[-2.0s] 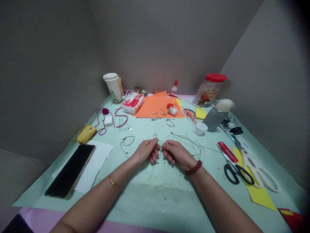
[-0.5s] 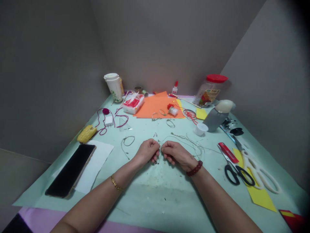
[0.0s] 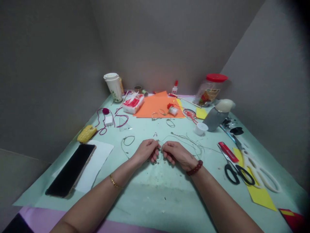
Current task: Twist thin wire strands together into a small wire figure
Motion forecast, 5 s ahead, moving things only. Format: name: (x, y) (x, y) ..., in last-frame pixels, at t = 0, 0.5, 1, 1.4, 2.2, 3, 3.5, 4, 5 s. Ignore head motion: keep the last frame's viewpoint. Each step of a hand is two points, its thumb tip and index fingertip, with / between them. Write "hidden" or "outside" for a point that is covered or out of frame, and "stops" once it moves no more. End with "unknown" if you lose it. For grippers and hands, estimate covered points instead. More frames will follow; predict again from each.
left hand: (159, 143)/(160, 148) (162, 145)/(159, 149) (161, 146)/(158, 149) (162, 146)/(159, 148) (163, 146)/(159, 149) (160, 148)/(158, 148) (160, 149)/(159, 148) (163, 147)/(160, 150) (162, 145)/(160, 149)
right hand: (162, 148)/(164, 152) (164, 145)/(165, 152) (168, 152)/(168, 156) (174, 150)/(174, 153) (165, 138)/(165, 140) (161, 147)/(161, 146) (161, 147)/(162, 147) (161, 147)/(162, 146) (162, 145)/(163, 144)

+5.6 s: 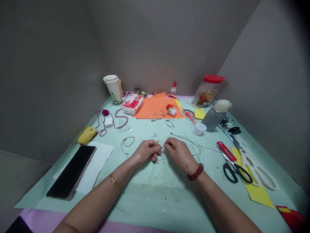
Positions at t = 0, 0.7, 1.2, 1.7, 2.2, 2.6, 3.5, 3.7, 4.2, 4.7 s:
left hand: (163, 147)/(160, 149) (160, 148)/(158, 151) (159, 149)/(159, 153) (158, 149)/(159, 152) (158, 148)/(158, 151) (158, 149)/(158, 152) (159, 148)/(158, 152) (159, 148)/(158, 152) (161, 146)/(159, 151) (158, 141)/(158, 151)
right hand: (167, 145)/(166, 150) (160, 145)/(162, 149) (163, 146)/(163, 151) (163, 147)/(163, 152) (165, 144)/(162, 145) (163, 146)/(162, 149) (164, 142)/(165, 142) (163, 144)/(163, 143) (161, 150)/(163, 153) (162, 149)/(165, 152)

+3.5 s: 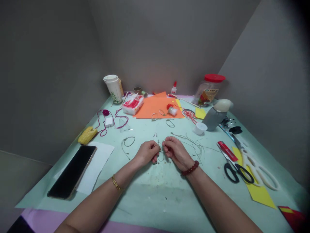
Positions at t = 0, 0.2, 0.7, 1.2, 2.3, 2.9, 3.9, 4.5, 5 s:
left hand: (159, 148)/(158, 152) (160, 147)/(158, 152) (161, 146)/(160, 151) (158, 141)/(158, 151) (152, 146)/(149, 146) (160, 149)/(156, 150) (156, 153)/(155, 151) (155, 145)/(152, 147) (156, 146)/(155, 147)
right hand: (164, 142)/(166, 142) (164, 144)/(163, 143) (162, 150)/(163, 153) (162, 149)/(165, 152) (163, 150)/(165, 153) (163, 144)/(164, 151) (161, 150)/(164, 153) stops

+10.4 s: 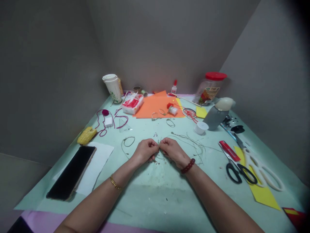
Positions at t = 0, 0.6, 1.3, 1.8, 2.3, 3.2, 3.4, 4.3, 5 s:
right hand: (160, 146)/(162, 147) (160, 148)/(160, 151) (160, 148)/(160, 150) (160, 148)/(161, 150) (160, 149)/(162, 150) (159, 147)/(163, 149) (160, 146)/(163, 149) (166, 153)/(170, 156) (159, 151)/(160, 153)

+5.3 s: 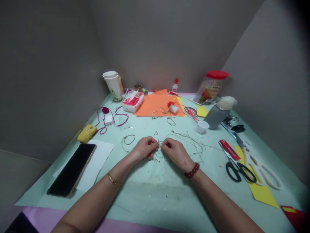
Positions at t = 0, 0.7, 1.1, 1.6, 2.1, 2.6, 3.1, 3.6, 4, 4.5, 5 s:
left hand: (159, 144)/(157, 146) (156, 142)/(156, 147) (156, 142)/(157, 145) (156, 140)/(157, 145) (157, 147)/(158, 147) (152, 142)/(153, 145) (155, 146)/(156, 145) (155, 147)/(156, 146) (157, 145)/(157, 147) (155, 145)/(155, 148) (148, 144)/(148, 146)
right hand: (164, 146)/(164, 150) (164, 145)/(164, 149) (166, 146)/(164, 147) (166, 145)/(164, 148) (166, 144)/(165, 147) (167, 145)/(165, 147) (169, 144)/(166, 148) (166, 144)/(164, 147) (164, 144)/(162, 147) (169, 148)/(169, 149) (173, 146)/(174, 148)

